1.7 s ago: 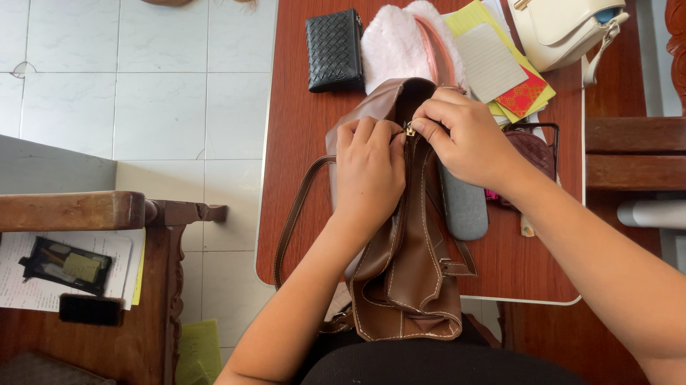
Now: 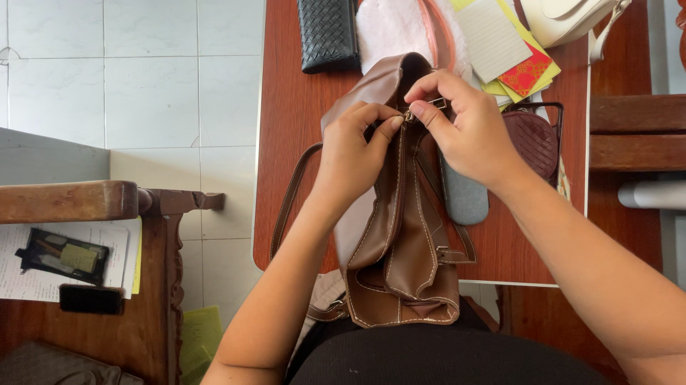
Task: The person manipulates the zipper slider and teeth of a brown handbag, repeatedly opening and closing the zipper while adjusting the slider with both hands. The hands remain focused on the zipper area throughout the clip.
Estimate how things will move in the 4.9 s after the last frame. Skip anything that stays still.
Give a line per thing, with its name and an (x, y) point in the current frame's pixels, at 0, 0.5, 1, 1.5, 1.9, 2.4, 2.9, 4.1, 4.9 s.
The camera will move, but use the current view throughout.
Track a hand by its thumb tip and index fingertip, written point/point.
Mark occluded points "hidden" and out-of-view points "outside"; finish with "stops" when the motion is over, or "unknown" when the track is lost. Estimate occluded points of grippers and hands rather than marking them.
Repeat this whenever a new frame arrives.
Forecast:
left hand: (399, 117)/(396, 116) (406, 123)/(394, 123) (392, 131)/(396, 120) (389, 109)/(389, 102) (391, 114)/(393, 104) (394, 112)/(393, 103) (395, 116)/(392, 106) (392, 111)/(388, 106) (389, 122)/(385, 117)
right hand: (413, 105)/(413, 99) (412, 115)/(409, 110) (420, 122)/(415, 111) (419, 106)/(413, 100) (420, 100)/(413, 98) (420, 98)/(413, 98) (418, 97)/(416, 94) (413, 99)/(411, 95) (419, 109)/(418, 112)

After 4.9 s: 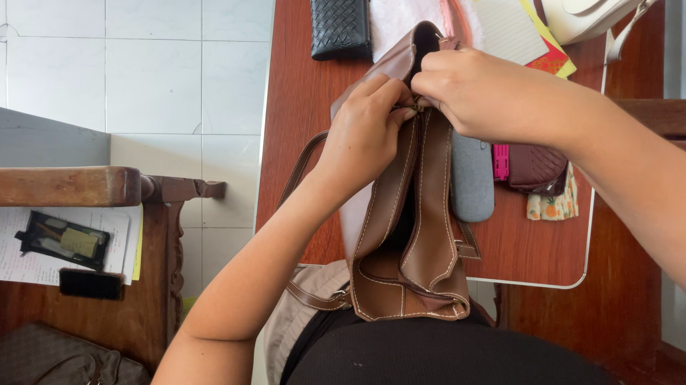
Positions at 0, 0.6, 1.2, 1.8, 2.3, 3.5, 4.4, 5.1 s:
left hand: (405, 111)/(402, 106) (405, 101)/(401, 96) (398, 92)/(392, 90) (402, 90)/(403, 89) (400, 97)/(401, 94) (394, 88)/(394, 85) (402, 89)/(399, 85) (403, 95)/(400, 88)
right hand: (436, 99)/(435, 102) (425, 97)/(425, 94) (421, 88)/(411, 74) (424, 86)/(428, 83) (421, 86)/(426, 82) (417, 84)/(424, 77) (434, 85)/(434, 77) (436, 88)/(435, 79)

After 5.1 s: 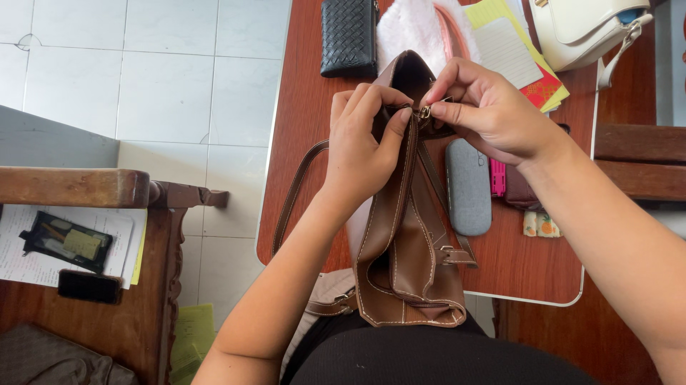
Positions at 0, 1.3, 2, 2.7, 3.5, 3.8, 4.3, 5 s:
left hand: (406, 112)/(403, 106) (413, 110)/(409, 108) (416, 105)/(414, 114) (423, 120)/(418, 117) (402, 103)/(406, 119) (411, 113)/(416, 127) (421, 134)/(417, 129) (408, 128)/(405, 129)
right hand: (436, 107)/(435, 98) (434, 102)/(432, 90) (441, 106)/(439, 96) (443, 103)/(440, 93) (433, 106)/(428, 102) (437, 103)/(435, 96) (441, 105)/(435, 86) (461, 86)/(460, 82)

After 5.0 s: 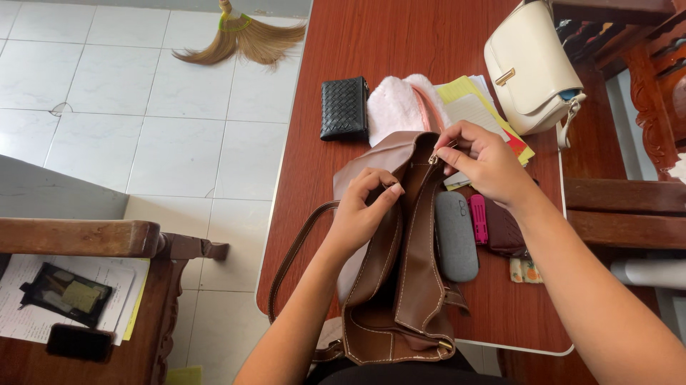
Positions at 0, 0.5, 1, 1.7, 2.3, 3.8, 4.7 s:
left hand: (399, 188)/(397, 189) (402, 191)/(396, 189) (409, 198)/(400, 192) (410, 201)/(400, 189) (404, 191)/(403, 188) (402, 188)/(407, 189) (408, 188)/(405, 182)
right hand: (442, 154)/(441, 151) (439, 162)/(436, 158) (421, 183)/(413, 172) (418, 186)/(420, 179) (418, 179)/(417, 180) (420, 181)/(417, 171) (414, 187)/(418, 182)

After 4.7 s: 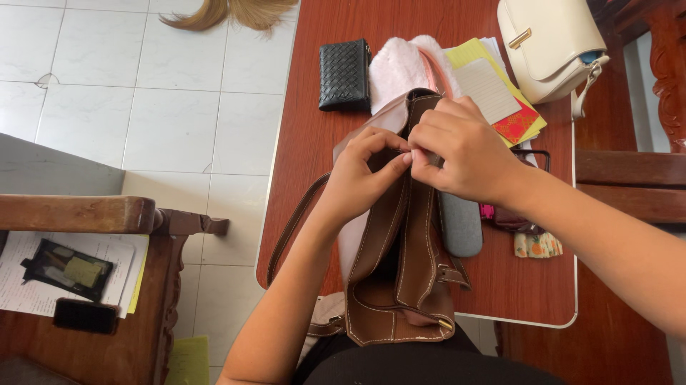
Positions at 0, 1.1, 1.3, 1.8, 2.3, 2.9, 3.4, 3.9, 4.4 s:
left hand: (411, 157)/(408, 150) (391, 140)/(392, 142) (387, 136)/(387, 141) (393, 152)/(399, 145) (398, 161)/(398, 150) (399, 154)/(397, 148) (399, 153)/(399, 149) (394, 145)/(391, 145) (391, 143)/(395, 151)
right hand: (417, 155)/(421, 150) (407, 144)/(411, 146) (408, 153)/(409, 144) (416, 150)/(416, 144) (417, 145)/(418, 145) (424, 134)/(422, 146) (415, 150)/(414, 156) (412, 149)/(413, 140) (408, 141)/(403, 136)

